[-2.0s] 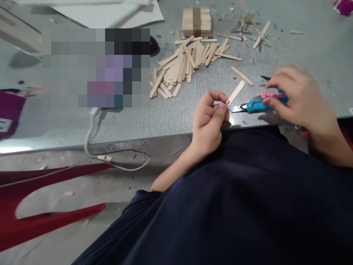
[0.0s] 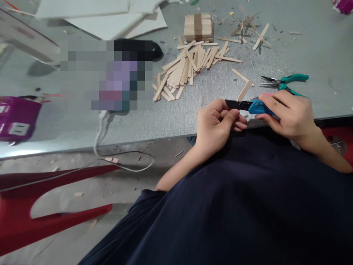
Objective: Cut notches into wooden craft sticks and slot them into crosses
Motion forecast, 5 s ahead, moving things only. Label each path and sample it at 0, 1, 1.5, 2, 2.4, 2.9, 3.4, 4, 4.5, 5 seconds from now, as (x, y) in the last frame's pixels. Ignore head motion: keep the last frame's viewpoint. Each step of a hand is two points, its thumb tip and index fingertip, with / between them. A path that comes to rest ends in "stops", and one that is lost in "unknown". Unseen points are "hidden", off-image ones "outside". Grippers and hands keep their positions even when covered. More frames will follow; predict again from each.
blue utility knife: (258, 107) (287, 89) (295, 86) (301, 84) (281, 114) (281, 114) (282, 115) (280, 113) (280, 107) (275, 113)
notched wooden craft stick: (239, 102) (254, 121) (254, 121) (243, 115) (251, 125) (252, 130) (254, 136) (253, 133) (251, 119) (235, 91)
left hand: (249, 104)/(231, 116) (244, 123)/(253, 121) (242, 123)/(246, 122) (252, 113)/(238, 123) (261, 124)/(245, 133) (264, 127)/(249, 136) (265, 129)/(253, 141) (262, 129)/(251, 136) (260, 110)/(244, 126) (239, 93)/(239, 116)
right hand: (257, 117)/(257, 98) (267, 122)/(266, 111) unknown

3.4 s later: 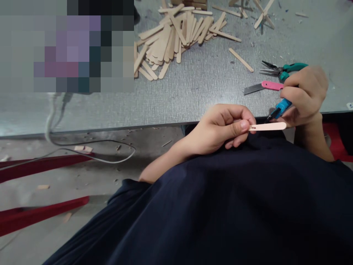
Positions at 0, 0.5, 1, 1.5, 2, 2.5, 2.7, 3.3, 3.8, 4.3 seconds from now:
blue utility knife: (282, 107) (280, 105) (279, 100) (273, 107) (264, 116) (250, 102) (253, 102) (249, 100) stops
notched wooden craft stick: (254, 128) (253, 125) (252, 108) (234, 75) (239, 82) (239, 84) stops
left hand: (270, 121)/(252, 134) (266, 121)/(249, 128) (266, 98)/(243, 117) (240, 77)/(237, 106) (250, 83)/(246, 105) (250, 86)/(241, 106) (249, 86)/(243, 105) (249, 88)/(243, 105) (242, 92)/(236, 104) (240, 91)/(237, 103)
right hand: (270, 131)/(273, 99) (264, 128)/(270, 94) (263, 111)/(268, 88) unknown

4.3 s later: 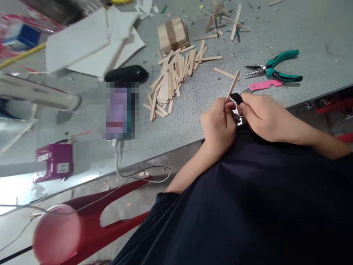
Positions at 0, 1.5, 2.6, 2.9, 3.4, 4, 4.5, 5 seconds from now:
blue utility knife: (241, 102) (245, 95) stops
notched wooden craft stick: (229, 95) (197, 57) (198, 46) (202, 51) (205, 44) (210, 57) (224, 69) (217, 55)
notched wooden craft stick: (226, 74) (221, 71) (206, 47) (206, 51) (197, 42) (216, 53) (219, 82) (197, 63)
left hand: (228, 101)/(232, 110) (199, 51)/(208, 87) (203, 55)/(209, 69) (205, 61)/(209, 71) (202, 52)/(211, 68) (197, 63)/(206, 77) (223, 72)/(210, 86) (220, 70)/(218, 81)
right hand: (237, 105)/(247, 115) (221, 86)/(225, 83) (212, 47)/(215, 55) (207, 51)/(220, 62) (201, 44)/(211, 60) (218, 48)/(212, 55) (217, 69)/(231, 75) (217, 68)/(225, 78)

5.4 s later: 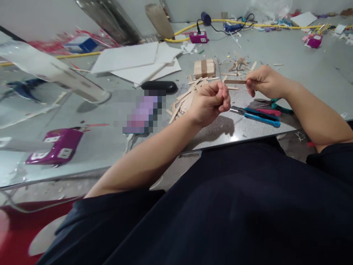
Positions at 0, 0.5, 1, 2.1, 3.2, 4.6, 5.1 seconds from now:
teal-handled needle-nose pliers: (273, 105) (273, 105) (272, 102) (247, 87) (248, 106) (246, 104) (253, 127)
notched wooden craft stick: (221, 79) (228, 83) (243, 90) (229, 78) (251, 110) (237, 99) (241, 135)
notched wooden craft stick: (238, 82) (238, 94) stops
left hand: (232, 84)/(220, 97) (233, 91)/(225, 98) (242, 97)/(238, 101) (225, 85)/(228, 91) (239, 118)/(251, 105) (239, 109)/(237, 102) (237, 139)/(240, 121)
right hand: (241, 86)/(254, 95) (255, 98)/(259, 95) (272, 105)/(272, 99) (242, 94)/(235, 90) (232, 106)/(235, 100) (244, 108)/(236, 88) (245, 144)/(249, 117)

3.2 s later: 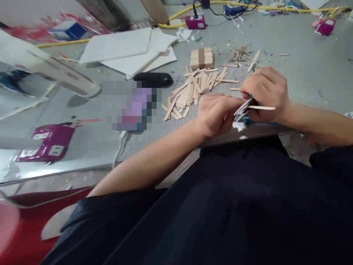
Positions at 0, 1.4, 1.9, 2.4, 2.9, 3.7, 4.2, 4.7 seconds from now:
teal-handled needle-nose pliers: (249, 102) (247, 102) (255, 131) (250, 132) (248, 133) (244, 137) (245, 138) (245, 140)
notched wooden craft stick: (253, 107) (237, 94) (241, 137) (234, 132) (230, 134) (227, 141) (231, 142) (236, 144)
left hand: (239, 116)/(253, 102) (239, 106)/(237, 98) (236, 142)/(240, 121) (233, 136)/(236, 129) (234, 140)/(237, 130) (222, 140)/(230, 131) unknown
right hand: (232, 102)/(235, 95) (245, 105)/(236, 81) (245, 146)/(251, 117) (244, 151)/(253, 119) (244, 153)/(248, 120) (244, 147)/(248, 123) unknown

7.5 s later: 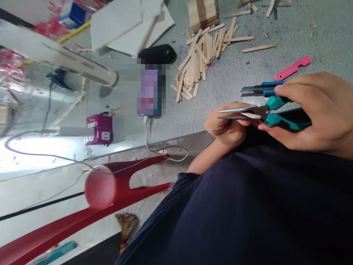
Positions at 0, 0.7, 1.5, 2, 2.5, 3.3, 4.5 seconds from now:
teal-handled needle-nose pliers: (267, 113) (267, 113) hidden hidden (269, 115) (269, 110) (270, 103)
notched wooden craft stick: (247, 114) (246, 113) (250, 126) hidden hidden (250, 110) (250, 101)
left hand: (239, 114)/(245, 125) (242, 112)/(244, 124) (244, 123)/(242, 117) unknown

